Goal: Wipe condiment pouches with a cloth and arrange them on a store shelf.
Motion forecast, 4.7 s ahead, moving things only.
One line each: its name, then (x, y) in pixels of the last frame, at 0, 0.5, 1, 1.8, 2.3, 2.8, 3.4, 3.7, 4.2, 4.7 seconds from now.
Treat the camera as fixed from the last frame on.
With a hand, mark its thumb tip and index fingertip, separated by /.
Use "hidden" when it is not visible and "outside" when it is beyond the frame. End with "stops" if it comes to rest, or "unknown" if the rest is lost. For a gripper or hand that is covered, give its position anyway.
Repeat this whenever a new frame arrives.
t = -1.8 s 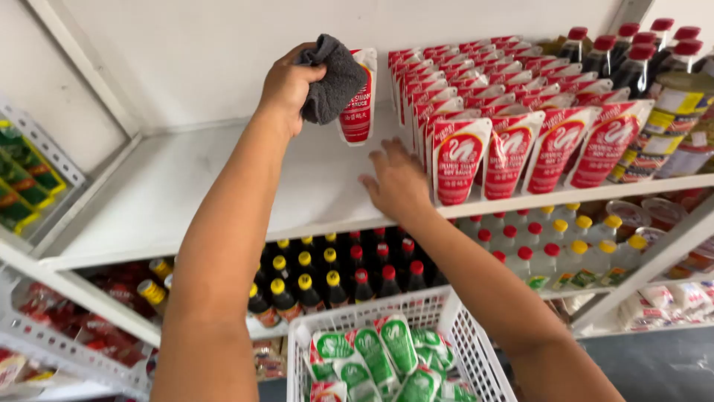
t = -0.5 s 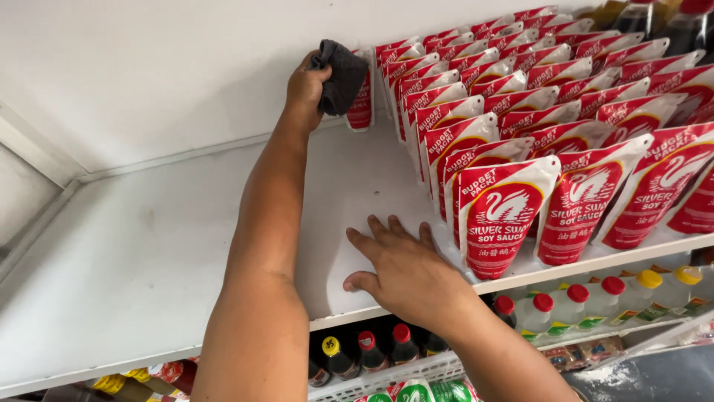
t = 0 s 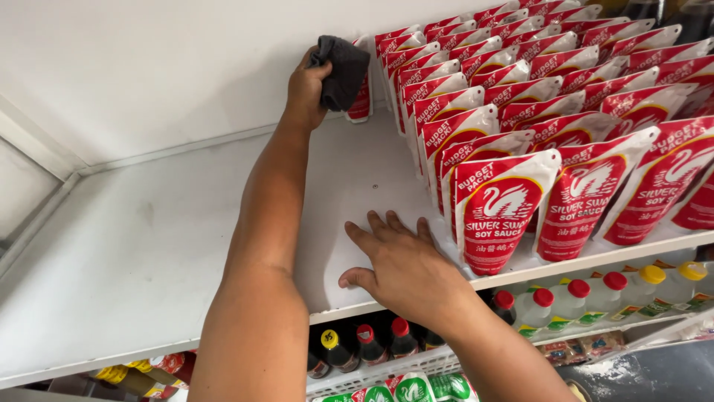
dark gray cloth: (341, 73) (324, 104) (345, 132) (283, 173) outside outside outside outside outside outside
left hand: (329, 59)/(330, 41) (319, 87)/(326, 71) (349, 118)/(353, 116) (276, 171)/(274, 134) outside outside outside outside outside outside
right hand: (344, 281)/(352, 222) (339, 281)/(349, 219) (339, 281)/(348, 213) (340, 271)/(364, 228) outside outside outside outside outside outside

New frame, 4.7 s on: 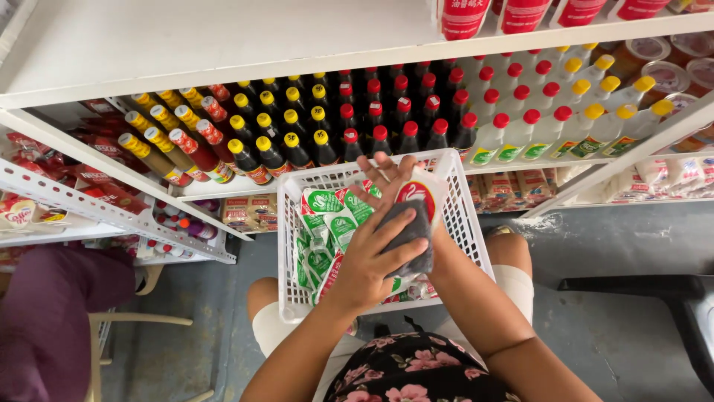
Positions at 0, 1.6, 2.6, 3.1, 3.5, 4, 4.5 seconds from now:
dark gray cloth: (406, 237) hidden outside outside outside (301, 203) (303, 225)
red soy sauce pouch: (417, 205) hidden outside outside outside hidden hidden
right hand: (419, 163)/(407, 180) (331, 4)/outside (331, 24)/outside (330, 23)/outside (332, 2)/outside (342, 194)/(340, 183) (333, 273)/(317, 260)

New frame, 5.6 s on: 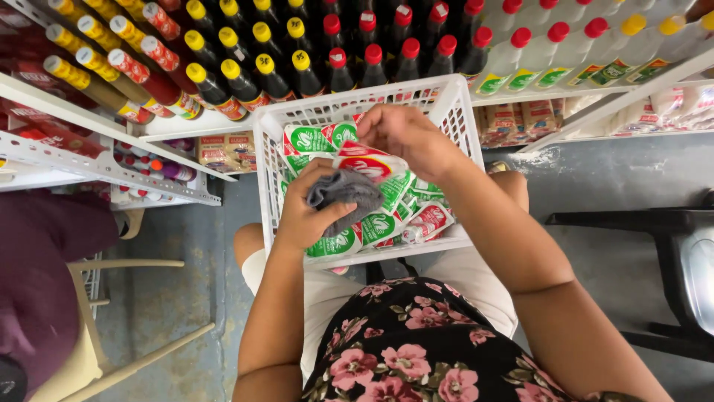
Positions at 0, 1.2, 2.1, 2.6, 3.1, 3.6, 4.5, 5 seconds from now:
dark gray cloth: (348, 197) (408, 204) (419, 141) (396, 220) (367, 102) outside outside outside
red soy sauce pouch: (369, 165) (419, 149) (426, 193) (429, 155) (398, 110) outside outside outside
left hand: (352, 210)/(344, 180) (394, 225)/(420, 205) (404, 166)/(430, 137) (377, 242)/(410, 227) (353, 118)/(374, 68) outside outside outside
right hand: (387, 127)/(364, 130) (450, 114)/(414, 91) (416, 109)/(371, 79) (429, 101)/(402, 108) (429, 49)/(391, 63) outside outside outside

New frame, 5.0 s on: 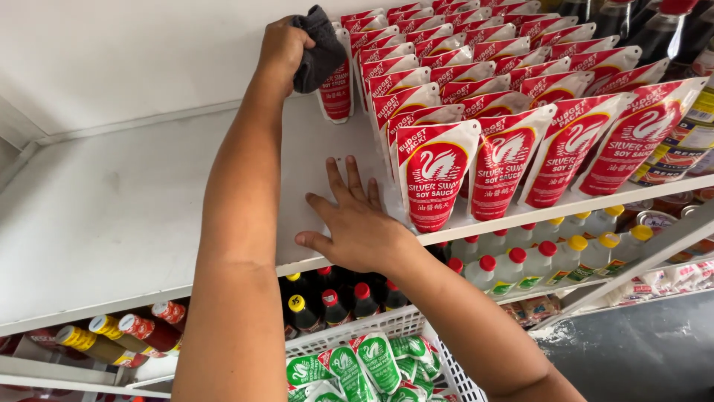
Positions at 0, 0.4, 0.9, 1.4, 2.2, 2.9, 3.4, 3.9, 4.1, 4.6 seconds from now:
dark gray cloth: (318, 49) (315, 51) (305, 52) (227, 63) outside outside outside outside outside outside
red soy sauce pouch: outside outside outside outside outside outside outside outside outside (379, 383)
left hand: (308, 39)/(312, 25) (307, 41)/(311, 22) (298, 42)/(303, 22) (213, 61)/(218, 27) outside outside outside outside outside outside
right hand: (300, 239)/(312, 196) (299, 239)/(311, 198) (298, 239)/(311, 198) (295, 239)/(309, 198) (416, 366)/(413, 355) outside outside outside outside/(358, 376) (421, 345)/(372, 327)

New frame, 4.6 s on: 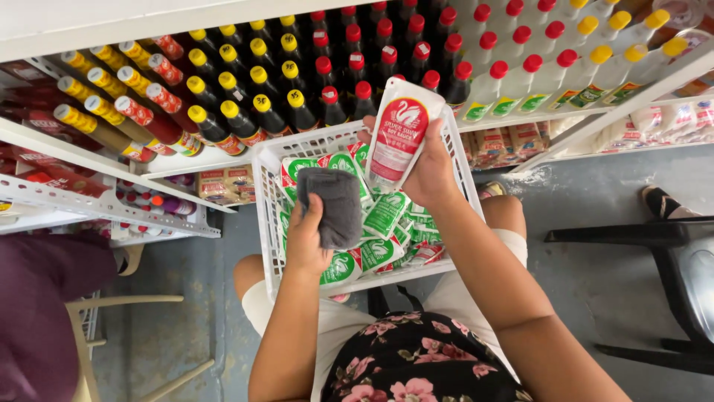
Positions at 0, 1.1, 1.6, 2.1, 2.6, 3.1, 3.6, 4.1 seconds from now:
dark gray cloth: (332, 205) (349, 220) (319, 213) (370, 121) (332, 196) (454, 136) (358, 206) (352, 54)
red soy sauce pouch: (399, 134) (388, 188) (373, 175) (352, 119) (413, 134) (440, 189) (406, 120) (407, 99)
left hand: (314, 195)/(329, 181) (341, 194)/(363, 193) (302, 194)/(318, 190) (361, 153)/(380, 119) (324, 214)/(338, 188) (429, 164)/(476, 141) (343, 226)/(374, 199) (353, 34)/outside
right hand: (445, 118)/(389, 101) (401, 172)/(387, 163) (374, 143)/(362, 140) (391, 104)/(359, 103) (448, 71)/(421, 81) (454, 88)/(414, 42) (444, 44)/(405, 64) outside

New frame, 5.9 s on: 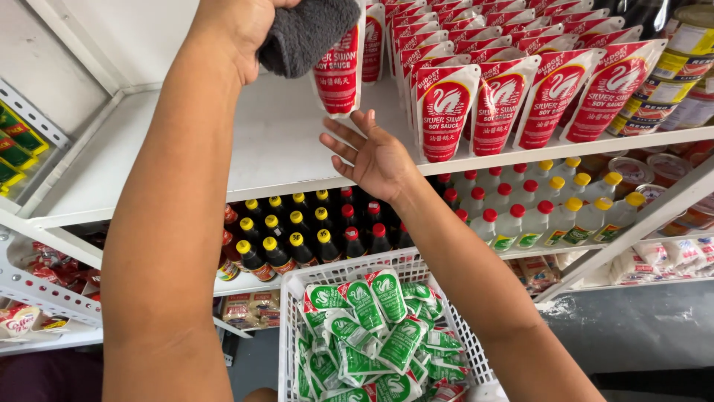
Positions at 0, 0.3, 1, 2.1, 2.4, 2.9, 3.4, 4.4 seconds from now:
dark gray cloth: (309, 33) (325, 14) (368, 24) (371, 27) (370, 27) (365, 22) (314, 79) (325, 323)
red soy sauce pouch: (338, 65) (352, 46) (383, 49) (382, 55) (381, 55) (383, 50) (378, 54) hidden
left hand: outside outside (363, 14)/outside (365, 18)/outside (365, 18)/outside (358, 9)/outside (293, 69)/(288, 38) (329, 321)/(316, 310)
right hand: (372, 110)/(349, 113) (361, 131)/(365, 128) (356, 157)/(363, 132) (353, 162)/(362, 134) (353, 161)/(361, 134) (354, 161)/(363, 133) (356, 147)/(366, 131) (396, 333)/(394, 318)

